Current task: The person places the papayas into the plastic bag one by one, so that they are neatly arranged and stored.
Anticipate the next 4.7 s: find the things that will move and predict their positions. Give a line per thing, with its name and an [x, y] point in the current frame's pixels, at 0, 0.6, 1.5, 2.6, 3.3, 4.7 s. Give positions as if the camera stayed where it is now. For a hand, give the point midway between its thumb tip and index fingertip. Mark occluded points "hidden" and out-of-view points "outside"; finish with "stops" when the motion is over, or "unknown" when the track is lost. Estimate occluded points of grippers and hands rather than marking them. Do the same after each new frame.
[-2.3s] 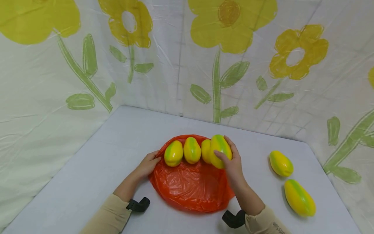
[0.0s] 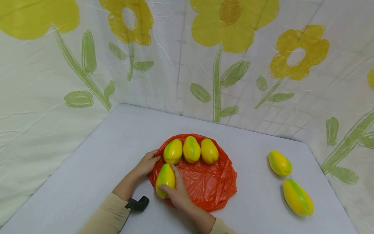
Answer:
yellow-green papaya: [166, 181] [169, 180] [169, 180] [177, 179] stops
right hand: [162, 174] [166, 170] [168, 169] [189, 163] [224, 166] [296, 171]

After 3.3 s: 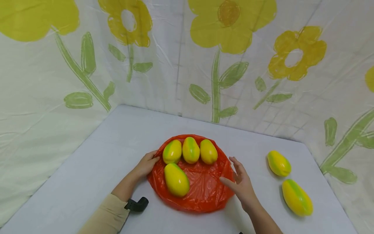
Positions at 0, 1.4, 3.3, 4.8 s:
yellow-green papaya: [297, 198] [297, 198] [293, 197] [289, 195]
right hand: [223, 166] [295, 171] [291, 185] [285, 183]

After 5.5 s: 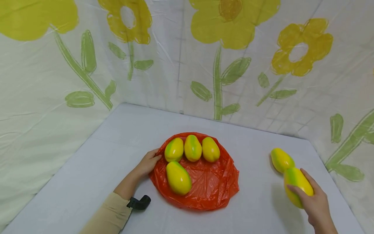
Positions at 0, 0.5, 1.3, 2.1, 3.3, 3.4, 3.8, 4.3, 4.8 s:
yellow-green papaya: [298, 187] [292, 182] [265, 173] [229, 163] [201, 170] [200, 171] [196, 173] [191, 175] [189, 176]
right hand: [295, 173] [289, 169] [264, 161] [227, 152] [197, 160] [196, 161] [192, 163] stops

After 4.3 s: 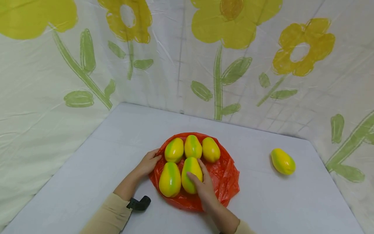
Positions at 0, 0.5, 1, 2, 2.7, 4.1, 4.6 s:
right hand: [191, 166] [191, 165] [190, 166] [190, 167] [194, 165] [242, 152] [263, 146]

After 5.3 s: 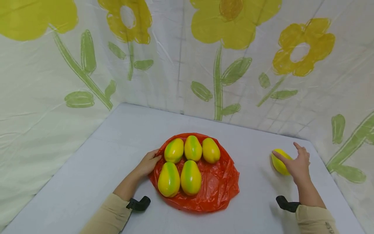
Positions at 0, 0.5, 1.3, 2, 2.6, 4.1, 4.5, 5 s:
yellow-green papaya: [282, 162] [282, 162] [282, 161] [281, 161] [280, 160] [286, 155] [284, 153] [278, 153]
right hand: [284, 147] [290, 149] [281, 153] [278, 154] [278, 154] [284, 146] [283, 145] [277, 145]

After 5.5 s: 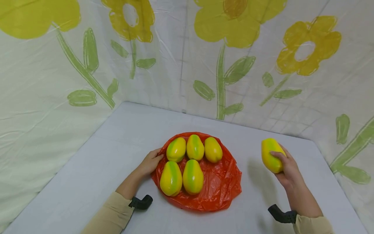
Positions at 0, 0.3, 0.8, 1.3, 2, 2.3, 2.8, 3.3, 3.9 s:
yellow-green papaya: [273, 155] [271, 157] [255, 163] [239, 169] [223, 172] [219, 175] [215, 177] [215, 179] hidden
right hand: [271, 146] [269, 148] [254, 154] [237, 159] [221, 164] [217, 166] [214, 168] [215, 170] unknown

